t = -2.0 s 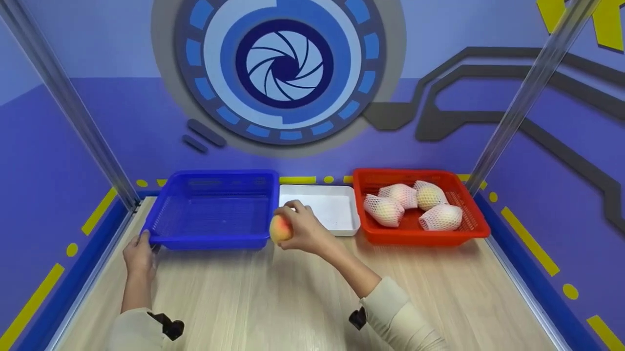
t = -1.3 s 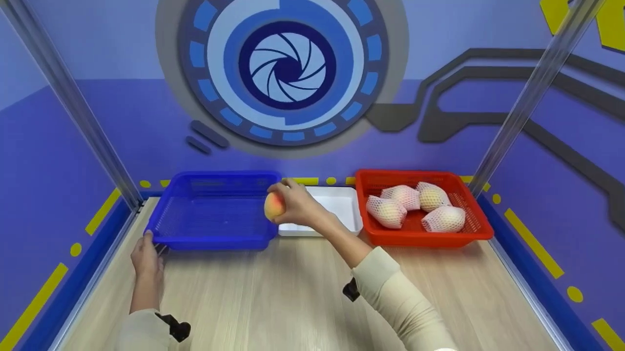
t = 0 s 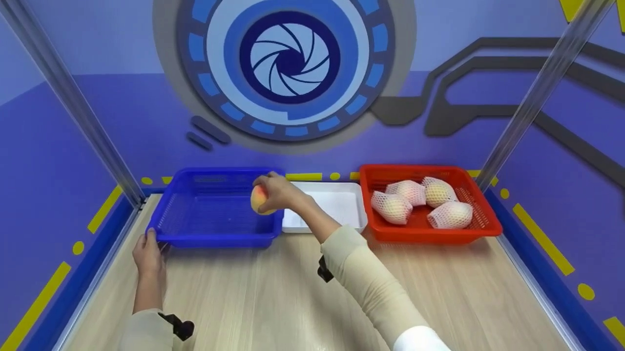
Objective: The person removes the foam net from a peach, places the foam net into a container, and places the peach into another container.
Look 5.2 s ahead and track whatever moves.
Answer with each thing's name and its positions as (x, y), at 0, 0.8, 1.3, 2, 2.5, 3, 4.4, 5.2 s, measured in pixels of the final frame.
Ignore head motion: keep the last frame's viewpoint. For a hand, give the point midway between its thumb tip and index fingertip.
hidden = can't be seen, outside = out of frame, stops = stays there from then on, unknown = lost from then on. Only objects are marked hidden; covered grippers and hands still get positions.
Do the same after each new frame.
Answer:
red-orange peach: (261, 200) (252, 220) (259, 226) stops
left hand: (161, 231) (164, 236) (166, 235) (155, 232) (204, 230) (250, 232) (338, 240) (371, 242)
right hand: (261, 202) (253, 221) (257, 219) (330, 230) (364, 237) (381, 243) (407, 234) (408, 233)

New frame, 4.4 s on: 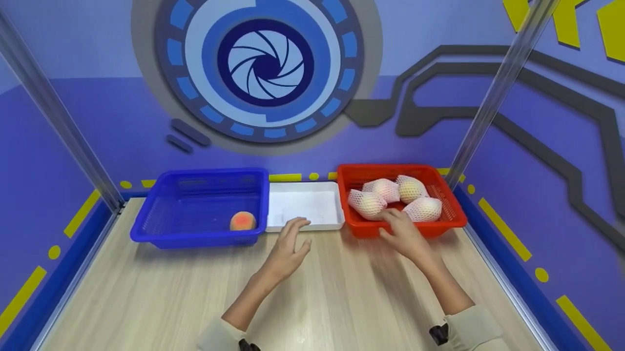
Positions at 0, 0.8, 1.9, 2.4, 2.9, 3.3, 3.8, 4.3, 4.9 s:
pale yellow peach: (369, 205) (369, 205) (369, 205) (369, 205) (369, 205) (369, 206) (367, 207) (377, 206) (383, 208)
left hand: (314, 234) (347, 236) (355, 220) stops
right hand: (380, 227) (381, 227) (380, 222) (380, 219) (375, 205) (377, 200) (374, 202) (381, 207) (384, 214)

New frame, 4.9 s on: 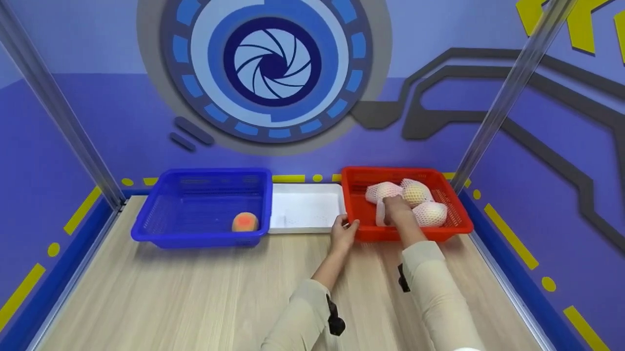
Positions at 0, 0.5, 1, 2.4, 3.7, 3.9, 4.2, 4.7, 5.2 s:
pale yellow peach: (388, 212) (389, 213) (389, 213) (381, 206) (363, 246) (357, 252) (350, 259) (342, 265) (337, 269)
white foam net: (383, 211) (384, 212) (384, 212) (378, 206) (360, 246) (354, 252) (348, 258) (340, 265) (335, 269)
left hand: (358, 222) (357, 222) (358, 222) (358, 222) (346, 226) (344, 227) (331, 225) (298, 225) (282, 232)
right hand: (389, 218) (387, 217) (386, 216) (378, 210) (360, 250) (354, 256) (348, 263) (341, 269) (337, 272)

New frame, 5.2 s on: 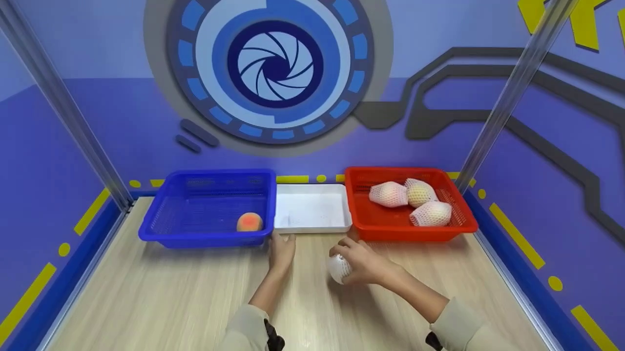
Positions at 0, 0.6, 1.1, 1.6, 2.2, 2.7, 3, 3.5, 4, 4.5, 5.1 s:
pale yellow peach: (341, 268) (344, 271) (345, 274) (341, 277) (335, 280) (333, 276) stops
white foam net: (339, 268) (342, 271) (343, 274) (339, 277) (333, 280) (331, 276) (331, 273) stops
left hand: (286, 232) (282, 230) (275, 225) (277, 227) (273, 234) stops

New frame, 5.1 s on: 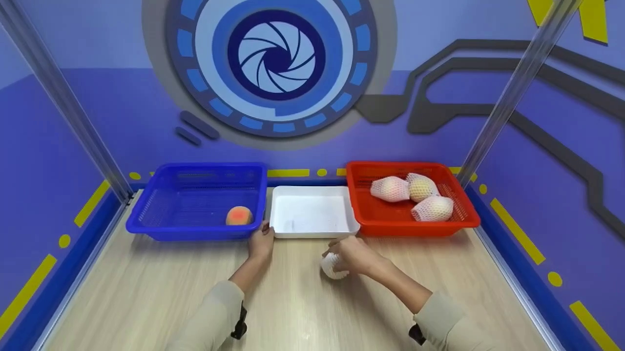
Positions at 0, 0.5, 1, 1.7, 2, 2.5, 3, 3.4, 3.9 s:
pale yellow peach: (334, 265) (335, 269) (338, 270) (337, 266) (335, 261) (327, 249) stops
white foam net: (332, 264) (335, 265) (338, 265) (337, 259) (337, 249) (337, 238) (337, 228) (331, 214) (327, 204)
right hand: (333, 265) (337, 259) (341, 256) (342, 247) (343, 238) (348, 232) (346, 222) (341, 210) (339, 201)

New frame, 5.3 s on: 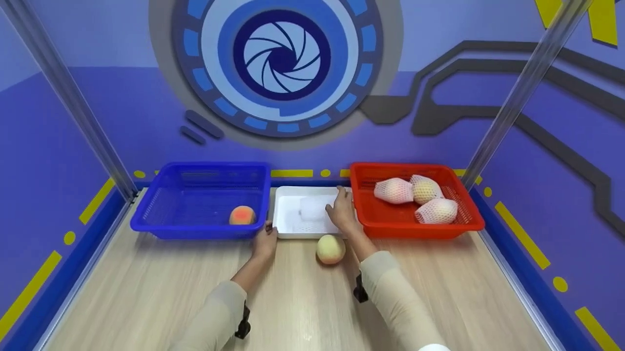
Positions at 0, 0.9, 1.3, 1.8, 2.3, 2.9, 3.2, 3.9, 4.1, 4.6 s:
left hand: (279, 229) (278, 229) (280, 228) (264, 247) (186, 250) (142, 231) (142, 226) stops
right hand: (337, 200) (327, 207) (322, 219) (332, 236) (332, 246) (331, 251) (335, 252) (332, 257) (331, 254) (328, 252)

